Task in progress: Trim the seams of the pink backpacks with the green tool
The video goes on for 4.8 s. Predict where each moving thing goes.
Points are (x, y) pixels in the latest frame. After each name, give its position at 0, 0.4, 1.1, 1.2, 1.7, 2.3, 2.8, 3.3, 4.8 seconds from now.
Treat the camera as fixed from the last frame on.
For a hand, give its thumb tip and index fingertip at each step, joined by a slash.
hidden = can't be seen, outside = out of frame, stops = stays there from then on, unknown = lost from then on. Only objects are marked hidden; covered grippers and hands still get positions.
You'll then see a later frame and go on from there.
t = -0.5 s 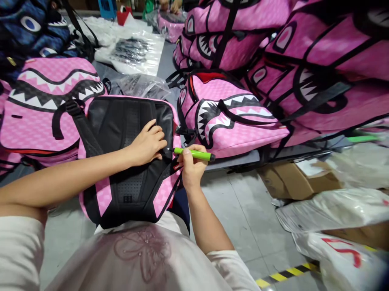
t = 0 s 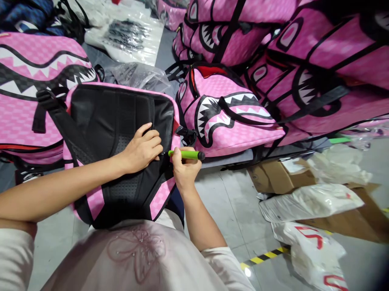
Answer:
green pen-shaped tool: (185, 154) (182, 155) (179, 151) (182, 150) (184, 149) (185, 149) (183, 151) (189, 157) (205, 172)
pink shark backpack: (122, 152) (121, 152) (121, 149) (121, 150) (121, 150) (121, 150) (122, 147) (116, 146) (113, 208)
left hand: (161, 153)/(157, 152) (162, 152)/(158, 152) (162, 152)/(158, 152) (162, 152)/(158, 151) (163, 151)/(158, 152) (162, 150)/(157, 153) (163, 149)/(158, 153) (162, 152)/(157, 157) (110, 176)/(96, 173)
right hand: (176, 148)/(175, 153) (171, 149)/(173, 154) (171, 146)/(172, 152) (171, 146)/(172, 152) (171, 144)/(172, 153) (174, 144)/(174, 152) (174, 145)/(173, 153) (176, 152)/(176, 156) (186, 171)/(181, 144)

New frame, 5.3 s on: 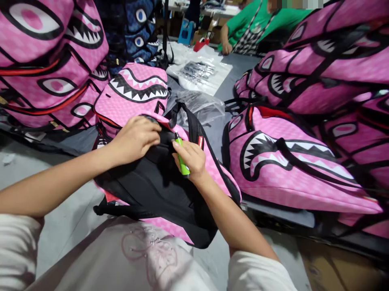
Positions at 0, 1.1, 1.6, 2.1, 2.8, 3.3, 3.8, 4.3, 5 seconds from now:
green pen-shaped tool: (182, 155) (189, 158) (183, 152) (181, 151) (178, 150) (180, 151) (177, 150) (173, 155) (168, 163)
pink shark backpack: (167, 179) (166, 173) (164, 172) (162, 172) (161, 171) (161, 171) (159, 171) (168, 176) (173, 186)
left hand: (157, 142)/(161, 138) (169, 144)/(191, 121) (167, 142)/(188, 117) (165, 141)/(182, 110) (165, 140)/(180, 112) (165, 140)/(180, 112) (165, 140)/(180, 113) (148, 141)/(169, 113) (141, 149)/(165, 114)
right hand: (173, 153)/(168, 146) (182, 161)/(185, 147) (176, 151)/(172, 146) (177, 153)/(169, 147) (177, 153)/(164, 148) (177, 153)/(167, 148) (174, 152)/(168, 147) (167, 157)/(163, 155) (161, 164)/(158, 160)

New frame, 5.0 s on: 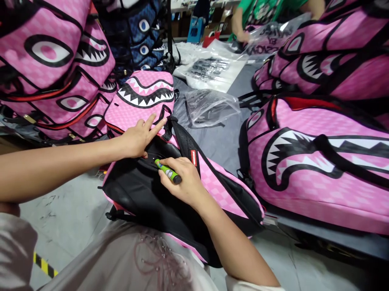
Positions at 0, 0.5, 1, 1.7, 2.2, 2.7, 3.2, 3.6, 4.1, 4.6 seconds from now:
green pen-shaped tool: (168, 171) (168, 166) (164, 163) (154, 156) (154, 156) (156, 156) (156, 156) (154, 156) (157, 154) (212, 128)
pink shark backpack: (177, 194) (177, 193) (177, 190) (176, 186) (174, 186) (173, 186) (173, 185) (172, 184) (174, 183) (164, 179)
left hand: (145, 155)/(166, 119) (144, 150)/(154, 117) (143, 148)/(156, 118) (141, 146)/(157, 118) (142, 146)/(157, 118) (143, 145)/(157, 117) (142, 145)/(157, 117) (142, 146)/(157, 117) (143, 145)/(158, 118) (145, 142)/(158, 118)
right hand: (160, 172)/(157, 167) (162, 167)/(157, 162) (155, 162)/(152, 158) (150, 159)/(146, 153) (149, 159)/(146, 152) (150, 158)/(146, 152) (150, 158)/(147, 152) (149, 157)/(148, 151) (151, 156)/(150, 151) (213, 129)/(210, 123)

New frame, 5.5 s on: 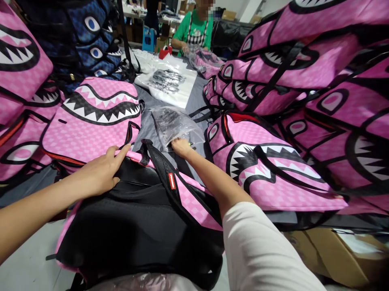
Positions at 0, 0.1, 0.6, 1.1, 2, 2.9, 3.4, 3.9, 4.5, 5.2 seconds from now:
green pen-shaped tool: (190, 144) (191, 144) (192, 139) (169, 171) hidden (121, 182) (109, 182) (112, 182) (102, 174) (106, 182)
pink shark backpack: (143, 217) (143, 218) (144, 224) (147, 238) (140, 238) (141, 237) (142, 234) (143, 238) (140, 230) (143, 235)
small black card: hidden hidden (185, 145) (147, 175) hidden hidden hidden hidden hidden hidden
left hand: (116, 176)/(129, 146) (116, 176)/(129, 146) (120, 182)/(130, 144) (112, 180)/(111, 154) (113, 200)/(85, 164) (113, 199)/(91, 167) (110, 196)/(90, 167) (111, 197)/(90, 167) (110, 196)/(89, 167) (108, 207)/(94, 174)
right hand: (170, 149)/(172, 144) (170, 150)/(173, 144) (185, 141)/(186, 140) (148, 170)/(146, 168) (130, 189)/(124, 188) (119, 183)/(112, 181) (109, 183)/(101, 182) (107, 187)/(97, 186) (102, 182)/(102, 178) (106, 188)/(102, 189)

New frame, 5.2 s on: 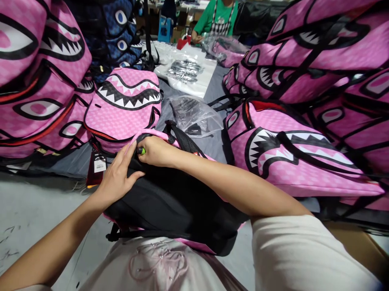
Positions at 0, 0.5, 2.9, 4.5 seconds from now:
green pen-shaped tool: (142, 150) (159, 157) outside (216, 169)
pink shark backpack: (173, 192) (171, 188) hidden (329, 132)
right hand: (143, 155)/(138, 156) (153, 159)/(150, 161) unknown

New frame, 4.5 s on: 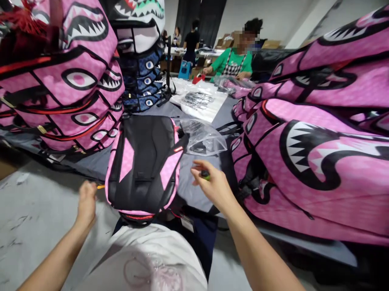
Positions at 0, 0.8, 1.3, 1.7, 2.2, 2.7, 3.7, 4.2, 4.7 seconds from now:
green pen-shaped tool: (205, 175) (178, 165) (187, 175) (186, 170) (187, 172) (197, 165) (191, 166) stops
pink shark backpack: (146, 166) (146, 166) (150, 168) (152, 171) (152, 167) (148, 158) stops
right hand: (188, 170)/(187, 163) (170, 165)/(181, 162) (179, 174)/(188, 169) (179, 171)/(188, 168) (182, 171)/(188, 169) (203, 155)/(193, 156) (181, 162)/(184, 166) stops

